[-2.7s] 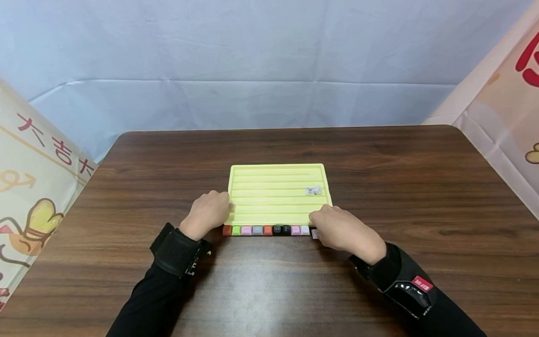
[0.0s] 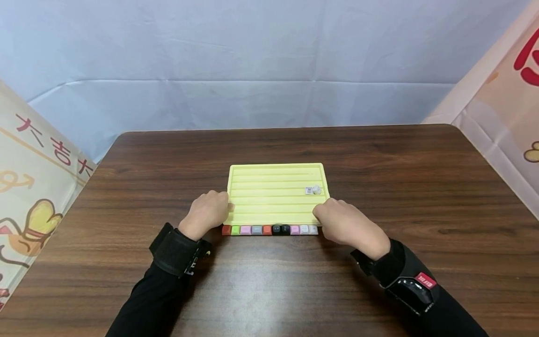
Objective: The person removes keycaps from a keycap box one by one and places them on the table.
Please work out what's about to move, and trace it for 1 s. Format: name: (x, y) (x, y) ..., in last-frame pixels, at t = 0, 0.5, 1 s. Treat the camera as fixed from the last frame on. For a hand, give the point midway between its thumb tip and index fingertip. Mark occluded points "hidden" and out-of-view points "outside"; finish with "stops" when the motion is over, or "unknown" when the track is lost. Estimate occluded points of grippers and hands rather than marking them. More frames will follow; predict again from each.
right hand: (331, 225) (336, 215) (337, 195)

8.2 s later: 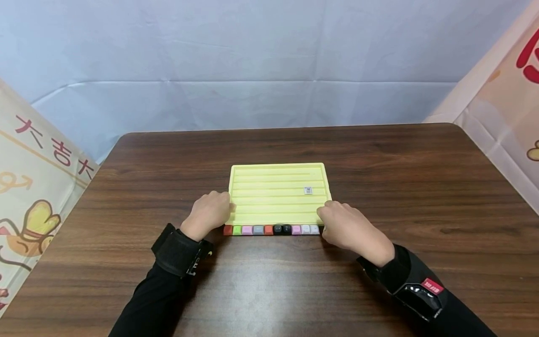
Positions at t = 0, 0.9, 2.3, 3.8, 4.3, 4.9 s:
right hand: (334, 228) (334, 230) (337, 226) (336, 228) (342, 224) (344, 219)

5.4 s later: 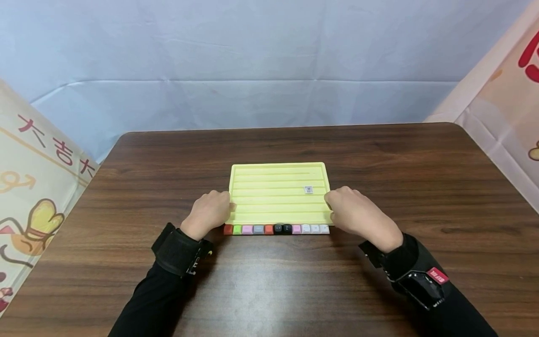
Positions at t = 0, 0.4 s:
right hand: (341, 213) (338, 201)

